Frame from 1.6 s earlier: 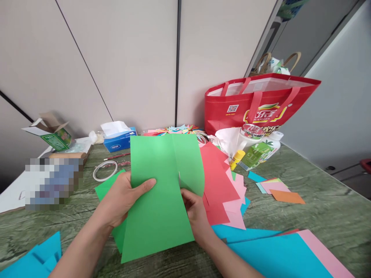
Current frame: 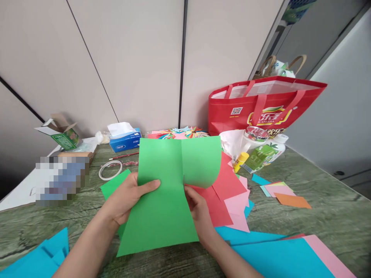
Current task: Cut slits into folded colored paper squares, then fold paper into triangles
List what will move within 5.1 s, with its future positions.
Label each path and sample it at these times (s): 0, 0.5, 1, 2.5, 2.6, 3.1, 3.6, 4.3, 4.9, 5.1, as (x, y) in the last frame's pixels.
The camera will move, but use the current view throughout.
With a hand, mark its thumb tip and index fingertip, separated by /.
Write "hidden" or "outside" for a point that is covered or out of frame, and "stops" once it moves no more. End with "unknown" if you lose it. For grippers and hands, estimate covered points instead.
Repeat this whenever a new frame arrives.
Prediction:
black-handled scissors: (184, 184) (185, 184) (185, 183) (186, 182) (186, 182) (189, 184) (189, 183) (190, 183) (189, 204) (189, 205)
green paper half-sheet: (160, 197) (161, 199) (162, 202) (163, 203) (163, 203) (165, 207) (165, 207) (165, 208) (161, 205) (161, 205)
green paper half-sheet: (202, 161) (200, 161) (202, 162) (202, 162) (202, 162) (210, 164) (209, 163) (210, 165) (212, 166) (209, 165)
right hand: (169, 206)/(172, 189) (169, 208)/(172, 198) (169, 208)/(171, 198) (171, 206)/(172, 196) (171, 206)/(172, 197) (172, 205)/(176, 193) (173, 204)/(176, 198) (175, 203)/(175, 198) (177, 202)/(178, 206) (176, 204)/(178, 207)

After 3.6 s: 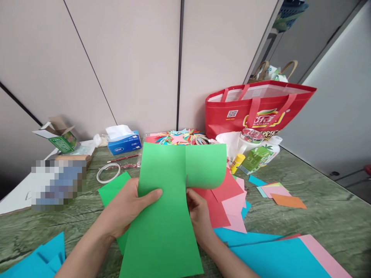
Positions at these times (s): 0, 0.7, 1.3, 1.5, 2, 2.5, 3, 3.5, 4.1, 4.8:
black-handled scissors: (187, 185) (187, 185) (187, 206) (186, 207) (186, 190) (187, 189) (186, 190) hidden hidden hidden
green paper half-sheet: (163, 208) (163, 210) (159, 207) (159, 207) (159, 214) (160, 214) (160, 216) (161, 216) (161, 216) (162, 219)
green paper half-sheet: (206, 165) (206, 167) (209, 168) (206, 167) (207, 170) (209, 170) (208, 172) (208, 173) (208, 174) (211, 174)
right hand: (170, 206)/(174, 200) (173, 205)/(173, 200) (175, 204)/(176, 208) (174, 206)/(175, 209) (169, 208)/(171, 194) (170, 207)/(173, 191) (169, 209)/(171, 201) (169, 209)/(170, 202) (169, 208)/(170, 205) (172, 206)/(174, 193)

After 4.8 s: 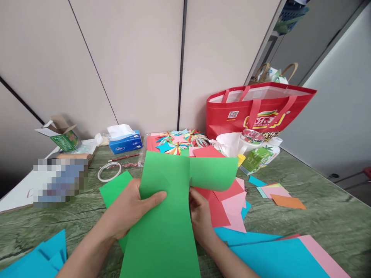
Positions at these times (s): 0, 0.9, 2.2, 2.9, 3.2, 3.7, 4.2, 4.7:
black-handled scissors: hidden hidden (193, 197) (193, 200) (193, 201) (195, 207) stops
green paper half-sheet: (213, 173) (213, 178) (216, 179) (215, 179) (215, 179) (219, 184) stops
left hand: (171, 190)/(164, 187) (171, 190)/(163, 185) (171, 194)/(162, 191) (172, 196)/(166, 193) (173, 196)/(166, 193) (172, 200)/(163, 195) (172, 200)/(163, 195) (173, 202)/(166, 194)
right hand: (173, 205)/(175, 192) (172, 205)/(173, 197) (174, 202)/(177, 196) (175, 201)/(178, 199) (177, 200)/(179, 201) (179, 198)/(180, 187) (179, 198)/(180, 190) (182, 199)/(181, 195)

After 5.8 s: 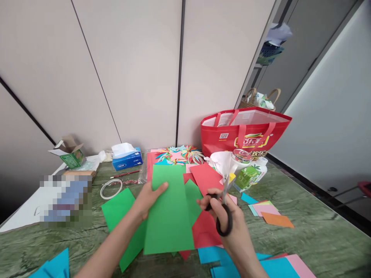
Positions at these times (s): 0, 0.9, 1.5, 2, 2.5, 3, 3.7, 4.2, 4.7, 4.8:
black-handled scissors: (222, 202) hidden hidden (198, 204) (179, 204) (187, 202) (186, 204) (185, 201) (191, 197) (193, 196)
green paper half-sheet: (169, 208) (191, 200) stops
creased green paper square: (123, 219) (123, 219) (129, 244) (129, 252) (155, 211) (170, 191) (171, 188) (156, 196) (148, 189) (151, 186)
left hand: (169, 183)/(169, 181) (133, 211)/(121, 197) (126, 216)/(118, 198) (121, 200)/(117, 201) (139, 178)/(137, 172) (163, 200)/(163, 186) (168, 197)/(167, 202) (158, 195)/(162, 195) (135, 189)/(137, 191) (138, 192)/(142, 190)

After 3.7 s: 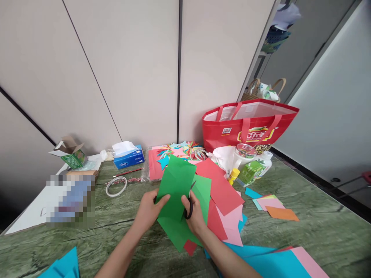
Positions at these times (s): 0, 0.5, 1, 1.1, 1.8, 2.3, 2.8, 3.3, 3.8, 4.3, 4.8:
black-handled scissors: (190, 201) (188, 199) (195, 194) (196, 193) (209, 187) (200, 218) (186, 216) (181, 224) stops
creased green paper square: (176, 189) (160, 201) (151, 193) (154, 190) (158, 183) hidden (161, 175) (161, 171) stops
left hand: (172, 195)/(171, 200) (161, 194)/(166, 193) (138, 189)/(140, 190) (141, 192)/(145, 189) (143, 189)/(147, 182) (140, 187)/(142, 178) unknown
right hand: (183, 195)/(180, 190) (180, 200)/(176, 191) (183, 193)/(189, 189) (184, 192)/(190, 187) (198, 185)/(199, 179) (185, 215)/(185, 200) (178, 222)/(175, 210) (171, 235)/(169, 223) stops

